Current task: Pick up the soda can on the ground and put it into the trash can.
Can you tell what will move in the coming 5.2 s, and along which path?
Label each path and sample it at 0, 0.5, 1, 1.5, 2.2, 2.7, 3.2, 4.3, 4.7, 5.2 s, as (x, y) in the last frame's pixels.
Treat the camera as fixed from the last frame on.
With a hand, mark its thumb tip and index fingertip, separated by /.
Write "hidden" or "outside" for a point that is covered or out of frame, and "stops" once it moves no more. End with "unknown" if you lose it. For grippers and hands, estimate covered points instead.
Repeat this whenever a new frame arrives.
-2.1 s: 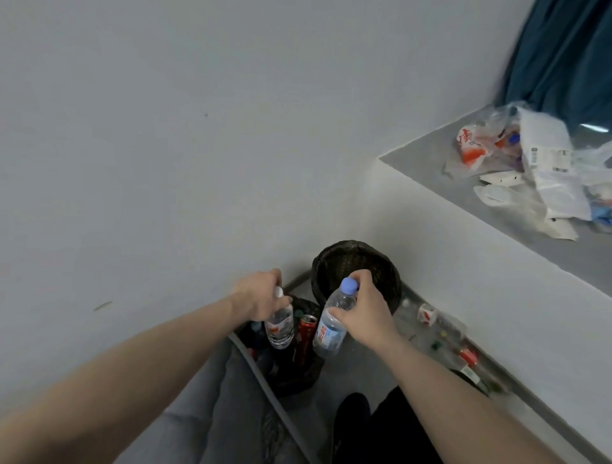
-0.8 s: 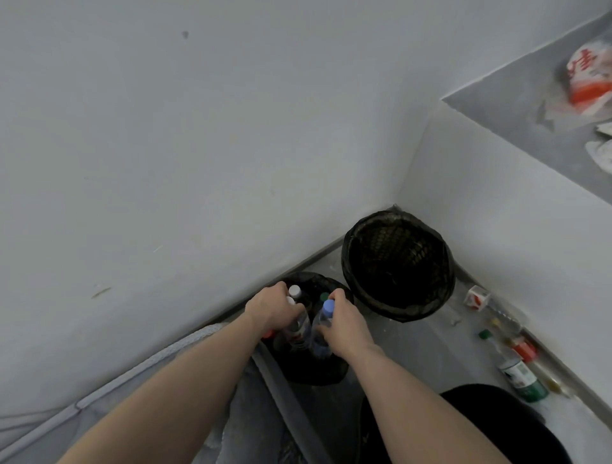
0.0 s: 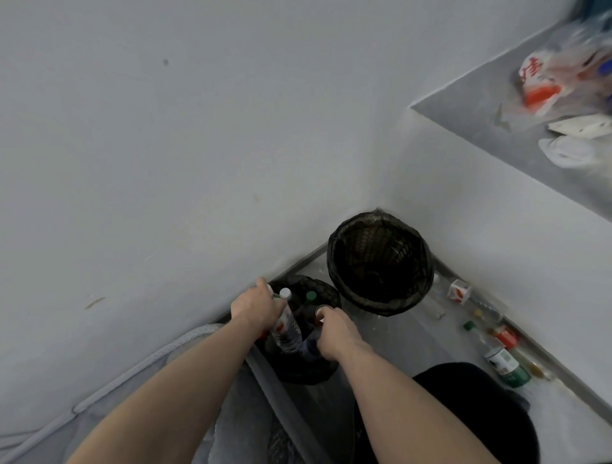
clear bottle with white cap and red-white label: (286, 329) (284, 323) (284, 319) (280, 308) stops
clear bottle with blue cap: (311, 343) (317, 343) (317, 341) (323, 333) stops
clear bottle with white cap and red-white label: (471, 298) (471, 298) (471, 298) (471, 298) (471, 298) (471, 298) (473, 297) (579, 316) outside outside
water bottle with green cap and green label: (499, 357) (499, 357) (499, 357) (499, 357) (499, 357) (499, 357) (511, 359) outside outside hidden
left hand: (285, 297)/(265, 292) (283, 303)/(265, 276) (284, 306)/(274, 284) (351, 271)/(360, 235) (577, 341)/(586, 306) (527, 374)/(529, 356) (481, 316)/(480, 297) outside/(587, 302) unknown
right hand: (324, 335)/(320, 314) (333, 345)/(334, 319) (328, 334)/(331, 309) (483, 300)/(480, 257) outside outside (535, 377)/(542, 365) outside unknown

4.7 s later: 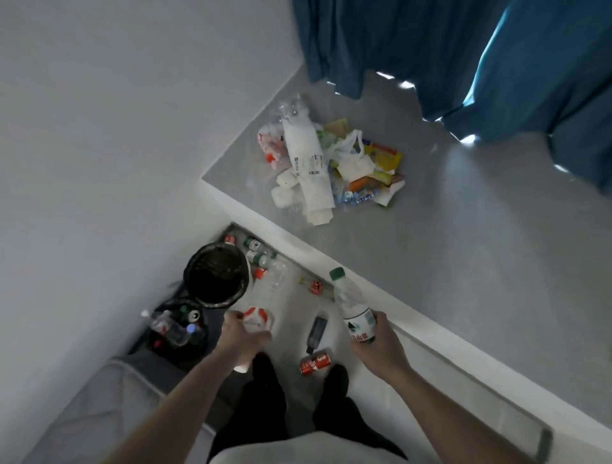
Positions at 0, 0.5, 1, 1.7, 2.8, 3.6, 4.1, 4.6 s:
clear bottle with white cap and red-white label: (253, 327) (207, 354) (137, 394) (87, 365) (143, 336) (124, 345) (123, 342) (129, 334)
water bottle with green cap and green label: (355, 311) (297, 305) (267, 295) (165, 288) (160, 305) (160, 315) (170, 310) (173, 310)
left hand: (273, 337)/(243, 317) (195, 372)/(186, 365) (121, 401)/(103, 400) (61, 362)/(65, 360) (135, 334)/(129, 328) (149, 338)/(147, 335) (147, 335)/(139, 339) (146, 336)/(127, 345)
right hand: (353, 346)/(362, 324) (279, 340)/(298, 323) (252, 323)/(260, 297) (141, 307)/(146, 279) (148, 311)/(153, 298) (149, 314)/(155, 307) (163, 315)/(171, 301) (170, 322)/(178, 308)

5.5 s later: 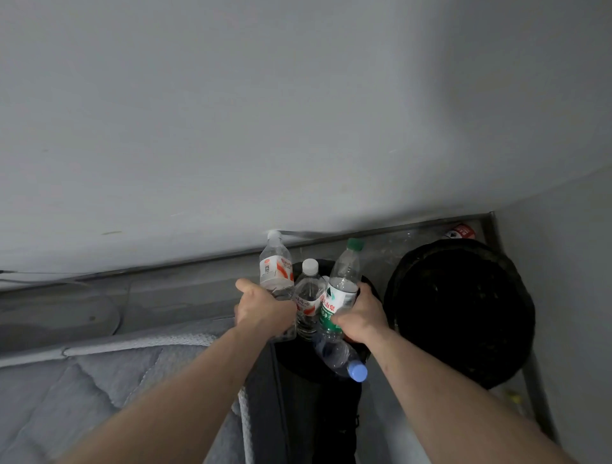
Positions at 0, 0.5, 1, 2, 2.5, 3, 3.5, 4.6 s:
clear bottle with white cap and red-white label: (276, 274) (276, 274) (285, 273) (305, 326) stops
left hand: (284, 306)/(255, 292) (285, 307)/(257, 291) (289, 309)/(263, 296) (303, 397)/(284, 345) (298, 390)/(282, 341) outside/(266, 414) unknown
right hand: (333, 318)/(349, 293) (321, 319)/(348, 296) (333, 306)/(363, 278) (303, 327)/(312, 310) (304, 323)/(321, 281) outside/(501, 416) unknown

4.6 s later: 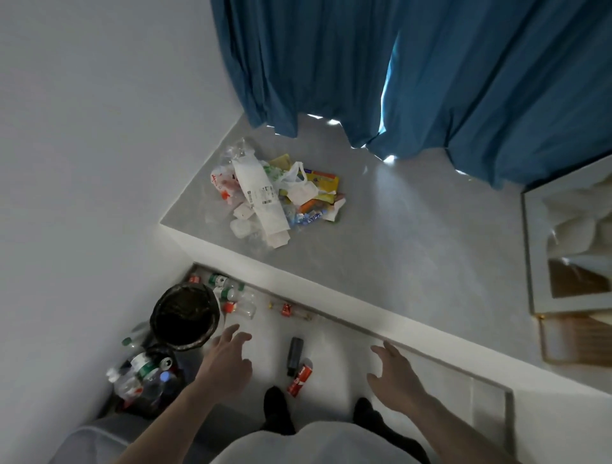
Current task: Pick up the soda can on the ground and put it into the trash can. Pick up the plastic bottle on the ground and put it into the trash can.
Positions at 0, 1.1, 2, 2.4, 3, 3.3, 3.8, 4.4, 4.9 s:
black plastic bottle: (295, 356) (295, 356) (293, 356) (299, 372) (278, 404) (222, 455) (160, 434) (84, 409) (69, 385)
red soda can: (299, 380) (299, 380) (330, 375) (352, 350) (330, 347) (294, 367) (256, 343) (196, 316) (173, 317)
left hand: (245, 362)/(250, 335) (285, 373)/(287, 364) (296, 383)/(297, 371) (299, 383)/(300, 371) (282, 401)/(274, 397) (222, 452)/(210, 451) (152, 429)/(141, 438) (73, 410)/(58, 417) (50, 376)/(42, 391)
right hand: (369, 372)/(373, 343) (351, 366)/(349, 348) (331, 377)/(322, 367) (359, 351)/(359, 344) (331, 367)/(348, 354) (292, 402)/(304, 370) (252, 361)/(257, 333) (183, 314)/(180, 300) (150, 323)/(152, 306)

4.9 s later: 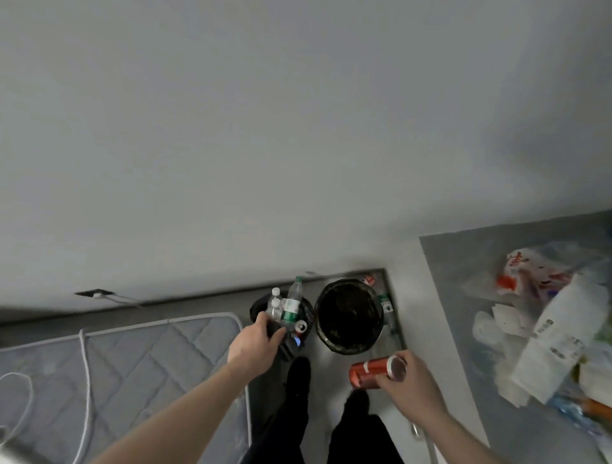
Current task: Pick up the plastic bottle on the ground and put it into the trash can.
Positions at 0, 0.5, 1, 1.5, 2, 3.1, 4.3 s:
black plastic bottle: (282, 340) (304, 312) (304, 316) (304, 314) (303, 315) (326, 291) (326, 291)
red soda can: (377, 371) (366, 335) (356, 336) (353, 333) (348, 337) (348, 333) (371, 367)
left hand: (284, 326)/(269, 326) (306, 300)/(298, 297) (306, 297)/(300, 293) (305, 293)/(300, 288) (301, 294)/(297, 285) (314, 295)/(316, 288) (350, 302)/(354, 300)
right hand: (375, 383)/(388, 366) (361, 336)/(372, 323) (352, 338)/(360, 323) (350, 333)/(357, 318) (343, 335)/(351, 320) (345, 330)/(353, 316) (385, 311)/(388, 307)

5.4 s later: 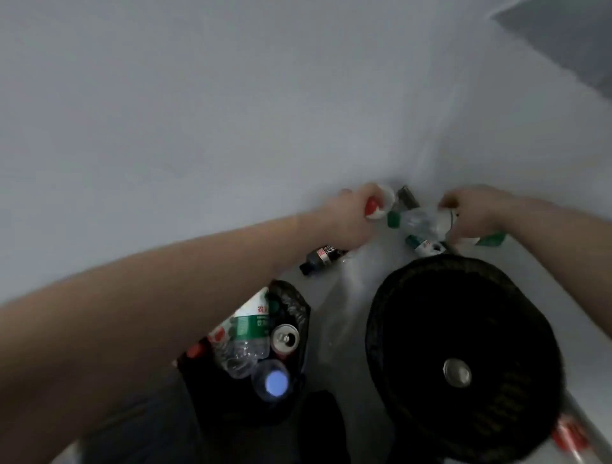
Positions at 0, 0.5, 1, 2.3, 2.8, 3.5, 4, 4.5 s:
water bottle with green cap and green label: (251, 320) (251, 320) (251, 320) (251, 320) (255, 307) (261, 313) (232, 326) (231, 347)
water bottle with red cap and red label: (379, 203) (10, 420) (146, 450) (172, 421) (158, 432) stops
water bottle with green cap and green label: (443, 226) (311, 285) (265, 330) (286, 300) (306, 297) (303, 305) (290, 303) (270, 303)
left hand: (367, 223)/(378, 206) (57, 334)/(49, 309) (181, 393)/(178, 366) (206, 358)/(195, 327) (261, 264)/(250, 228) (283, 284)/(265, 248) (243, 304)/(205, 278) (239, 353)/(207, 324)
right hand: (446, 245)/(441, 214) (277, 322)/(317, 271) (241, 353)/(265, 314) (272, 322)/(293, 279) (296, 321)/(306, 280) (293, 329)/(306, 288) (277, 328)/(295, 284) (252, 332)/(271, 289)

